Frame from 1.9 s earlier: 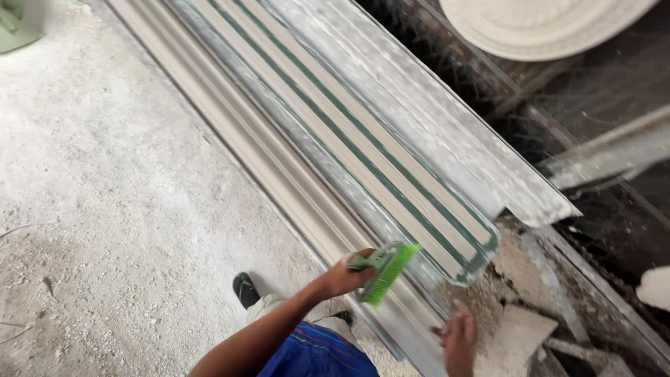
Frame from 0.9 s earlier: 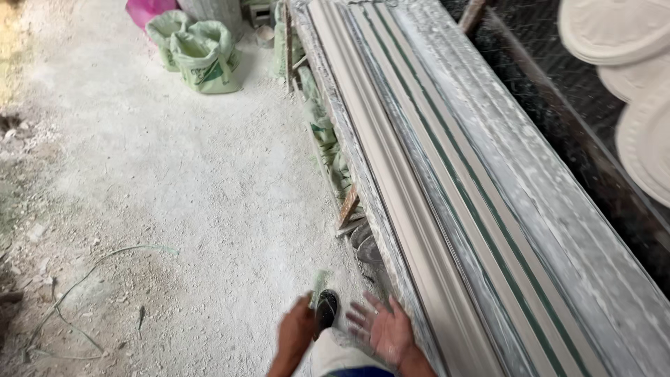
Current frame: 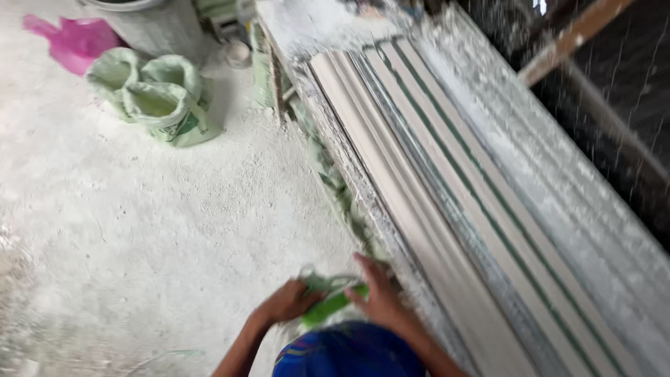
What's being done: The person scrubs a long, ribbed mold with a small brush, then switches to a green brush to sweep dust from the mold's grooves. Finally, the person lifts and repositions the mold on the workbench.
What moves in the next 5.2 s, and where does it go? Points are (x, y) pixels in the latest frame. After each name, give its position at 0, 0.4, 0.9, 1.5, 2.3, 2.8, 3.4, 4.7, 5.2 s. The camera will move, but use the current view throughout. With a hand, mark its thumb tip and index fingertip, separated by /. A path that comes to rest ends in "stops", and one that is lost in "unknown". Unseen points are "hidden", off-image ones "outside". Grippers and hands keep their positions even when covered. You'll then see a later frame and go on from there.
green hand brush: (331, 297) (402, 195) outside outside stops
long green ribbed mold: (484, 199) (484, 199) (484, 199) (484, 199) (484, 199) (484, 199) (539, 236) (510, 336) (543, 339)
narrow plaster strip: (506, 191) (506, 191) (506, 191) (506, 191) (506, 191) (506, 191) hidden (539, 319) (570, 323)
narrow plaster strip: (484, 199) (484, 199) (484, 199) (484, 199) (484, 199) (484, 199) hidden (528, 326) (570, 327)
narrow plaster strip: (463, 209) (463, 209) (463, 209) (463, 209) (463, 209) (463, 209) hidden (507, 335) (561, 334)
left hand: (326, 295)/(323, 297) (384, 163)/(383, 165) outside (533, 6)/outside (424, 153)/(446, 148) (432, 167)/(454, 159) (510, 117)/(503, 112) (407, 125)/(428, 127) (470, 144)/(480, 146)
right hand: (354, 288)/(362, 260) (431, 197)/(430, 192) outside (569, 112)/(572, 117) (462, 233)/(447, 236) (480, 237)/(467, 234) (558, 168)/(540, 167) (541, 330)/(521, 333) outside/(620, 374)

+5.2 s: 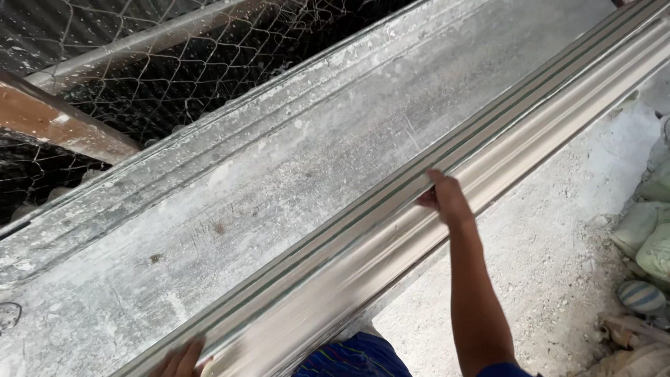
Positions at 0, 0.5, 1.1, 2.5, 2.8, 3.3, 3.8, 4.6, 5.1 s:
long green ribbed mold: (387, 199) (363, 160) (333, 191) (328, 238) (332, 237) (376, 190) (352, 72) (251, 57) (250, 64)
narrow plaster strip: (377, 188) hidden hidden (320, 159) stops
narrow plaster strip: (384, 197) hidden hidden (302, 143) stops
narrow plaster strip: (392, 206) hidden hidden (289, 123) stops
left hand: (212, 340)/(209, 317) (217, 232)/(215, 230) (231, 205)/(230, 209) (257, 302)/(243, 300) (267, 298)/(248, 298) (254, 317)/(236, 313) (190, 199)/(152, 215) (131, 119)/(93, 122) (139, 112)/(103, 99)
right hand: (434, 167)/(422, 181) (323, 122)/(345, 137) (313, 128)/(336, 140) (376, 178)/(385, 192) (387, 183)/(388, 186) (472, 120)/(502, 112) outside outside outside

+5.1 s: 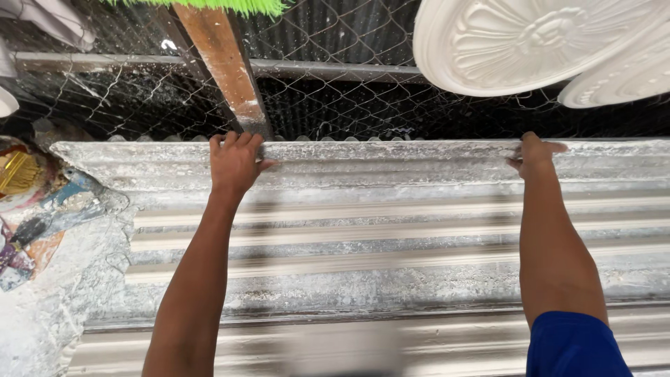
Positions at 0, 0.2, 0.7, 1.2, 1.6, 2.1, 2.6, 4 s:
long green ribbed mold: (377, 165) (379, 163) (388, 170) (360, 187) stops
narrow plaster strip: (387, 254) (387, 254) (387, 254) (387, 254) (370, 275) (366, 285) (357, 291) (396, 376)
left hand: (274, 164)/(258, 144) (276, 162)/(257, 141) (280, 164)/(260, 133) (297, 288)/(291, 266) (289, 292)/(277, 277) (290, 303)/(278, 286) (285, 281)/(253, 285) (276, 362)/outside
right hand: (528, 136)/(567, 150) (525, 137)/(555, 150) (400, 248)/(406, 229) (371, 287)/(373, 269) (368, 291)/(371, 274) (372, 299)/(379, 282) (351, 304)/(358, 285) unknown

